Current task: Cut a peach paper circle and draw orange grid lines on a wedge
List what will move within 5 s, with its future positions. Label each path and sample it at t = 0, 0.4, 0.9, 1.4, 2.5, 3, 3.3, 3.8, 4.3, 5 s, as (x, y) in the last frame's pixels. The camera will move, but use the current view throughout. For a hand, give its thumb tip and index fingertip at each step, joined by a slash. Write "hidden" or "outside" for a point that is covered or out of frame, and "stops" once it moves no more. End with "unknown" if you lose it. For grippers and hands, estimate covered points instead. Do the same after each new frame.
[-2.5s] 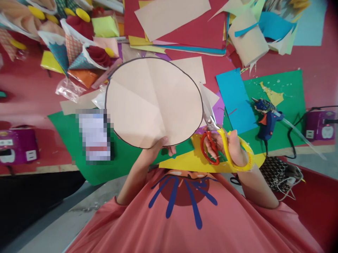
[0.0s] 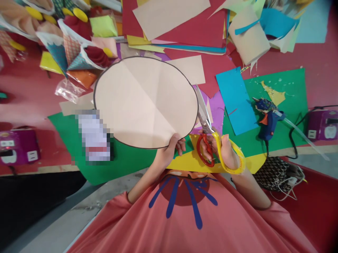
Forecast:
peach paper circle with black outline: (146, 103) (144, 101) (144, 99) (142, 97) (143, 100) (153, 87) (176, 92) (183, 99) (181, 103) (180, 106)
scissors with red and yellow handles: (211, 131) (211, 132) (213, 132) (213, 133) (245, 105) (218, 74) (221, 68) stops
left hand: (181, 132)/(182, 144) (180, 131)/(182, 144) (180, 132)/(180, 143) (177, 134)/(177, 143) (172, 134)/(173, 143) (173, 127)/(174, 137) (185, 127)/(184, 139) (185, 111)/(188, 102) (192, 116)/(186, 95) (191, 118)/(187, 98)
right hand: (220, 131)/(206, 149) (222, 133)/(210, 149) (224, 136)/(209, 141) (221, 136)/(209, 142) (237, 108)/(232, 105) (218, 90)/(225, 66) (216, 81)/(216, 73) (206, 94)/(208, 81) (218, 87)/(213, 80) (217, 88)/(210, 87)

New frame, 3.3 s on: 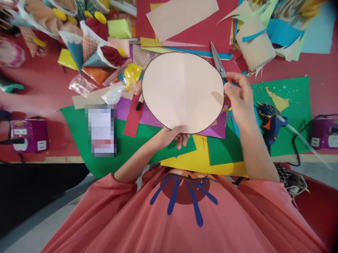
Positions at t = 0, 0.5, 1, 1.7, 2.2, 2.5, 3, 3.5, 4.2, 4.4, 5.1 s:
peach paper circle with black outline: (183, 93) (190, 100) (187, 104) (186, 106) (188, 110) (190, 119) (194, 129) (195, 120) (194, 119) stops
left hand: (189, 127)/(188, 138) (191, 111)/(194, 102) (196, 117)/(192, 96) (195, 119)/(193, 99) (192, 116)/(194, 105) (184, 124)/(193, 110) (166, 135)/(179, 127) (170, 129)/(171, 127) (199, 136)/(202, 119) (199, 135)/(200, 117) (193, 129)/(194, 113)
right hand: (222, 84)/(223, 77) (211, 96)/(214, 84) (223, 90)/(219, 83) (223, 91)/(216, 90) (205, 103)/(199, 102) (197, 148)/(194, 121) (213, 149)/(200, 132) (215, 131)/(215, 123) (211, 120)/(214, 115) (215, 120)/(219, 108) (201, 144)/(198, 129)

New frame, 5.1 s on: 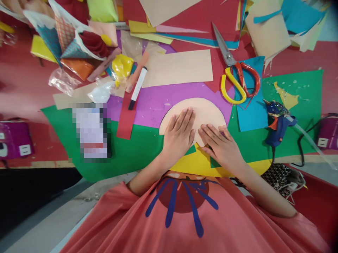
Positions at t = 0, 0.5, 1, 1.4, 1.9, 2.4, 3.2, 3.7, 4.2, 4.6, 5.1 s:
peach paper circle with black outline: (193, 117) (193, 117) (193, 117) (193, 117) (190, 116) (213, 63) (196, 88) (194, 83) (195, 89) (197, 95) (198, 106)
left hand: (193, 129)/(194, 112) (172, 130)/(174, 112) (160, 131)/(159, 114) (160, 132)/(149, 110) (160, 130)/(153, 109) (147, 80)/(174, 79) (181, 96)/(181, 93) (177, 95)/(180, 89) (179, 100)/(181, 88) (184, 106)/(184, 95) (182, 102)/(182, 100)
right hand: (201, 146)/(198, 130) (217, 148)/(220, 129) (220, 149)/(225, 130) (225, 139)/(230, 124) (194, 131)/(190, 117) (237, 65)/(231, 73) (204, 101)/(201, 97) (206, 100)/(206, 91) (211, 100)/(219, 78) (215, 99)/(220, 81) (208, 111)/(210, 84)

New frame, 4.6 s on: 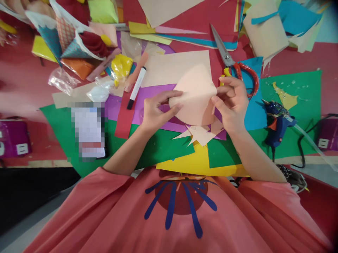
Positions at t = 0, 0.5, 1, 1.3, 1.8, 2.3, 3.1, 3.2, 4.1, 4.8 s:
peach paper circle with black outline: (195, 95) (196, 105) (193, 100) (187, 117) (185, 114) (185, 112) (186, 111) (186, 111) (185, 112) (185, 109)
left hand: (182, 105)/(182, 94) (179, 101)/(180, 99) (174, 93)/(174, 102) (177, 100)/(182, 90) (180, 96)/(179, 96) (178, 94)/(176, 95) (173, 92)/(171, 99) (173, 91)/(172, 100) (176, 92)/(177, 96) (174, 90)/(167, 100)
right hand: (213, 98)/(218, 80) (206, 110)/(207, 83) (210, 100)/(211, 86) (200, 108)/(197, 102) (197, 108)/(198, 99) (198, 105)/(200, 100) (201, 104)/(202, 101) (200, 104)/(202, 100) (202, 103)/(205, 108) (205, 98)/(211, 108)

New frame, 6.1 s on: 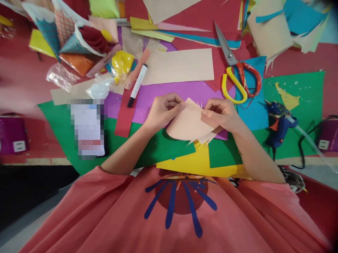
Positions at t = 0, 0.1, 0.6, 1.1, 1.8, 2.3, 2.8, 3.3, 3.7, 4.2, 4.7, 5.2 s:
peach paper circle with black outline: (190, 122) (190, 122) (194, 117) (199, 109) (196, 106) (196, 104) (199, 119) (200, 122) (208, 85) (201, 85) (207, 87) (203, 96)
left hand: (189, 105)/(182, 108) (189, 104)/(181, 110) (187, 103)/(182, 108) (182, 101)/(180, 105) (182, 99)/(177, 103) (180, 98)/(177, 101) (185, 108)/(183, 111) (183, 105)/(186, 105) (187, 104)/(184, 102) (184, 98)/(178, 100) (187, 101)/(181, 84) (183, 103)/(185, 97)
right hand: (199, 113)/(207, 117) (199, 113)/(206, 117) (205, 107)/(212, 113) (208, 100)/(216, 106) (203, 100)/(212, 104) (213, 89)/(212, 101) (206, 101)/(208, 101) (207, 100)/(203, 100) (207, 99)/(208, 105) (216, 85)/(213, 97) (206, 108)/(209, 107) (208, 97)/(216, 87)

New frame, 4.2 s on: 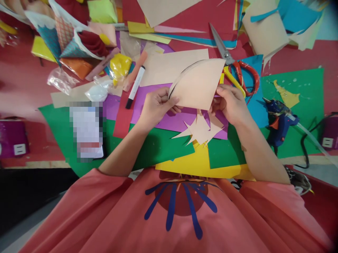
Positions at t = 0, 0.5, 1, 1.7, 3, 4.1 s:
peach paper circle with black outline: (198, 85) (204, 87) (200, 95) (194, 90) (195, 74) (170, 64)
left hand: (181, 98)/(176, 100) (185, 101)/(178, 85) (181, 103)/(182, 97) (179, 100)/(169, 74) (170, 89)/(164, 78) (155, 91)/(156, 82)
right hand: (213, 84)/(211, 97) (203, 107)/(206, 107) (205, 97)/(213, 86) (211, 89)/(218, 75) (228, 79)/(219, 75) (227, 87)/(231, 66)

